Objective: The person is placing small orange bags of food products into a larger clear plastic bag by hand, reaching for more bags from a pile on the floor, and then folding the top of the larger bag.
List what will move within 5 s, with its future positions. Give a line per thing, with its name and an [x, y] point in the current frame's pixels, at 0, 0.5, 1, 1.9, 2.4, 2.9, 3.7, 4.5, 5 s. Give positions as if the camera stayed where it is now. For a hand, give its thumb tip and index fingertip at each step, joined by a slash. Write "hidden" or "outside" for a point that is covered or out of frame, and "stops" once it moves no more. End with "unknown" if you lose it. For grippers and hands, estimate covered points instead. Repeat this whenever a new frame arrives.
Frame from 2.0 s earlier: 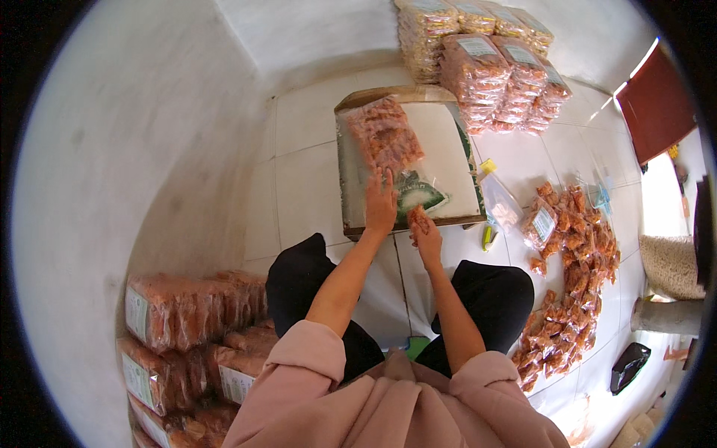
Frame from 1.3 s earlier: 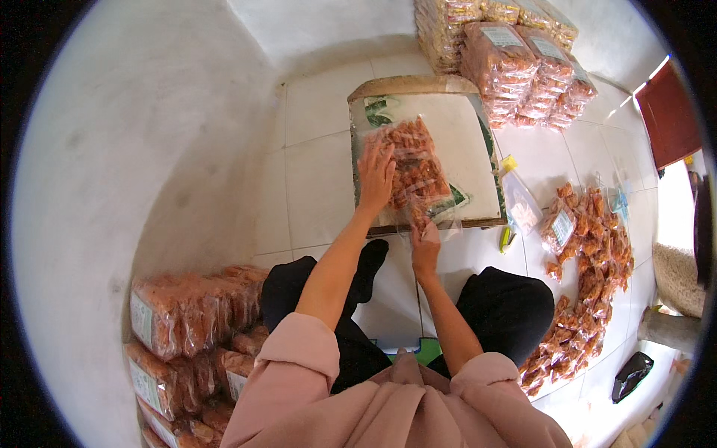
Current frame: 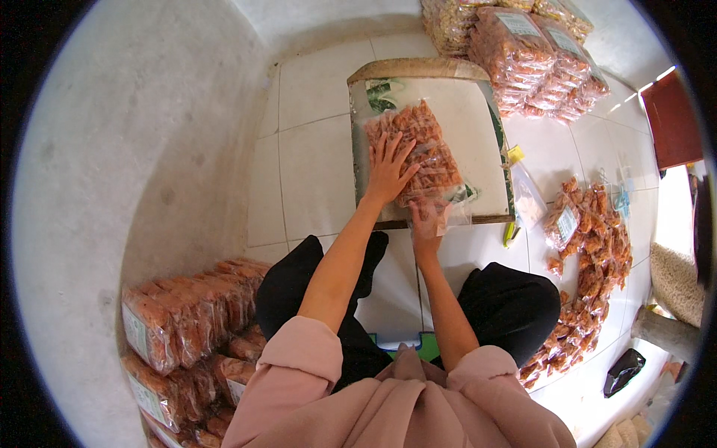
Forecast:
right hand: [414, 205]/[420, 200] [411, 201]/[420, 197] [424, 211]/[430, 206] [434, 191]/[437, 187] [428, 187]/[434, 183] [419, 221]/[427, 207] [423, 209]/[426, 192] [431, 192]/[437, 188] [425, 210]/[431, 205]

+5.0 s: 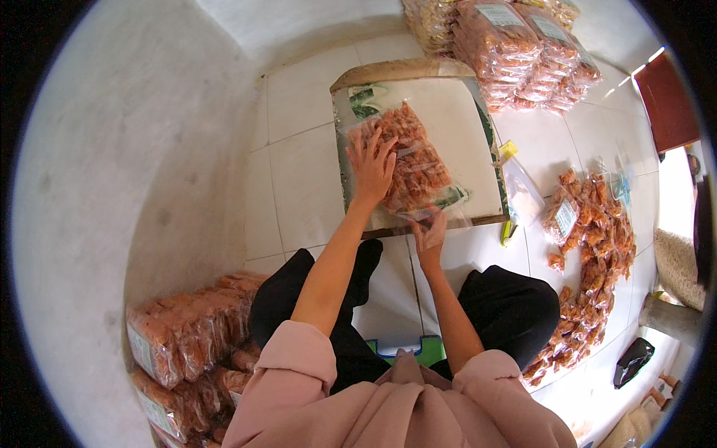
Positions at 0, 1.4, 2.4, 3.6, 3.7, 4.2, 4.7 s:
large clear plastic bag of orange snack packets: [401, 160] [394, 149] [399, 151] [389, 149] stops
left hand: [398, 158]/[397, 139] [387, 180]/[358, 167] [385, 164]/[364, 143] [391, 156]/[383, 133] [391, 155]/[383, 132] [398, 164]/[395, 138] [413, 162]/[409, 136]
right hand: [417, 215]/[423, 210] [403, 206]/[404, 186] [392, 194]/[394, 189] [396, 198]/[401, 188] [396, 198]/[402, 186] [397, 198]/[400, 178] [412, 190]/[416, 179]

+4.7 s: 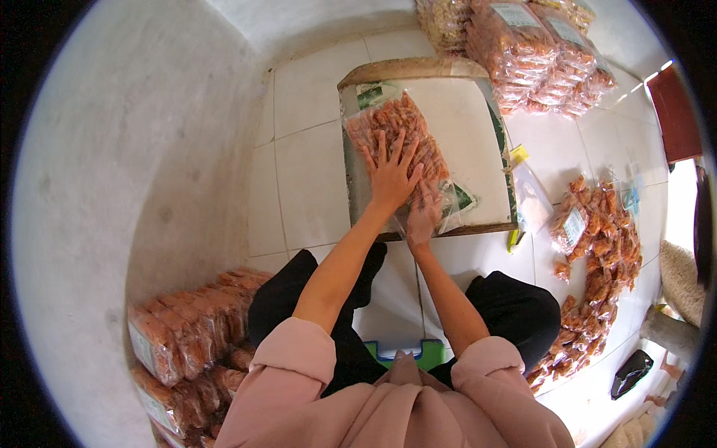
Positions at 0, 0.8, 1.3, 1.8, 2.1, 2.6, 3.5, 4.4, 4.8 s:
left hand: [419, 164]/[417, 138] [425, 173]/[421, 143] [400, 161]/[404, 140] [383, 171]/[361, 157] [383, 169]/[362, 155] [388, 197]/[388, 203] [376, 212]/[376, 215] [400, 164]/[395, 143] [432, 171]/[427, 143]
right hand: [418, 194]/[422, 181] [415, 197]/[418, 182] [411, 196]/[414, 187] [404, 201]/[409, 190] [404, 193]/[408, 181] [401, 200]/[401, 192] [387, 209]/[384, 199] [407, 206]/[417, 197] [400, 197]/[426, 178]

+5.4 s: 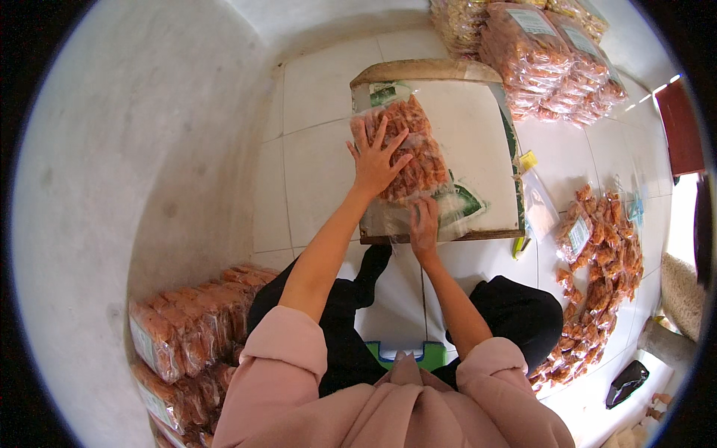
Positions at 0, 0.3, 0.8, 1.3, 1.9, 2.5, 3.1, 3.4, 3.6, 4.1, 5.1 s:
left hand: [410, 156]/[405, 132] [406, 156]/[403, 133] [391, 168]/[371, 146] [383, 174]/[363, 162] [397, 148]/[383, 125] [396, 150]/[380, 127] [395, 149]/[380, 127] [379, 139]/[370, 120] [384, 125]/[384, 107] [391, 129]/[393, 112] [384, 188]/[373, 176]
right hand: [415, 207]/[418, 198] [411, 205]/[413, 191] [406, 211]/[404, 202] [409, 200]/[417, 182] [391, 191]/[402, 161] [413, 181]/[417, 175] [417, 196]/[419, 188] [413, 206]/[426, 198] [404, 204]/[417, 196] [411, 193]/[419, 188] [399, 205]/[391, 193]

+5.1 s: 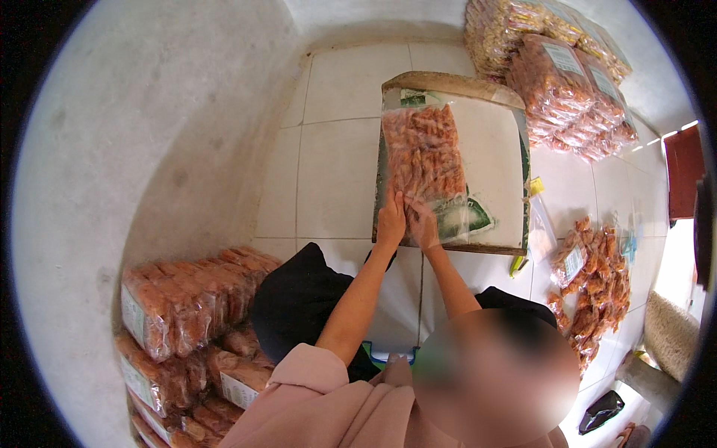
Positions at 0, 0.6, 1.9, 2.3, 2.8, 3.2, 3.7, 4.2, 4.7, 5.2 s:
large clear plastic bag of orange snack packets: [425, 156] [425, 154] [425, 154] [425, 154] [425, 154] [425, 154] [425, 154] [425, 154] [420, 152] [432, 176]
white and green paper label: hidden hidden [524, 233] [528, 242] [549, 235] [570, 268] [539, 244] [440, 260] [448, 238] [444, 234]
left hand: [398, 191]/[388, 177] [482, 260]/[474, 228] [511, 234]/[506, 221] [519, 239]/[511, 240] [542, 244]/[543, 239] [566, 251]/[561, 243] [515, 215]/[513, 207] [411, 234]/[410, 200] [420, 227]/[420, 199] [432, 252]/[441, 231]
right hand: [409, 210]/[403, 197] [495, 273]/[497, 263] [518, 242]/[529, 236] [516, 247]/[524, 248] [541, 247]/[554, 240] [579, 259]/[581, 263] [528, 243]/[528, 236] [433, 262]/[441, 254] [447, 247]/[454, 237] [434, 246]/[437, 235]

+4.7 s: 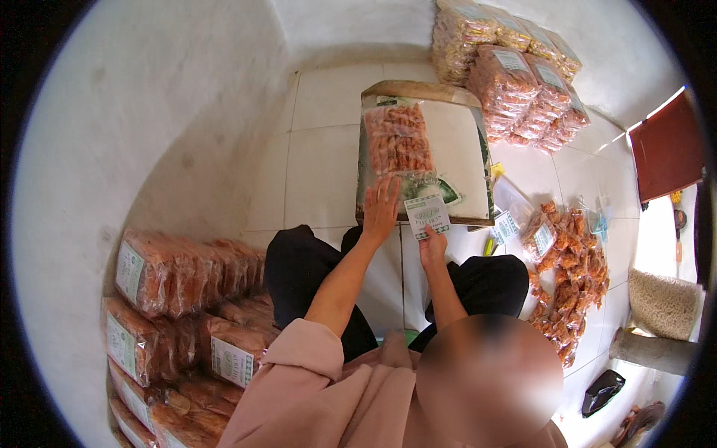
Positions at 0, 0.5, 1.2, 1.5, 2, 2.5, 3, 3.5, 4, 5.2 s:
large clear plastic bag of orange snack packets: [399, 143] [410, 160] [403, 161] [401, 161] [403, 162] [404, 163] [404, 160] [403, 159] [403, 158] [407, 151]
white and green paper label: [427, 215] [423, 213] [412, 194] [409, 192] [410, 191] [411, 176] [418, 172] [415, 173] [412, 165] [413, 152]
left hand: [401, 207]/[401, 180] [413, 224]/[420, 204] unknown
right hand: [427, 226]/[432, 219] [415, 226]/[417, 218] [406, 213]/[411, 206] [407, 243]/[418, 221] [411, 219]/[407, 196] [397, 200]/[407, 172] [402, 192]/[412, 170] [408, 197]/[403, 171] [403, 186]/[402, 162] [414, 196]/[418, 170]

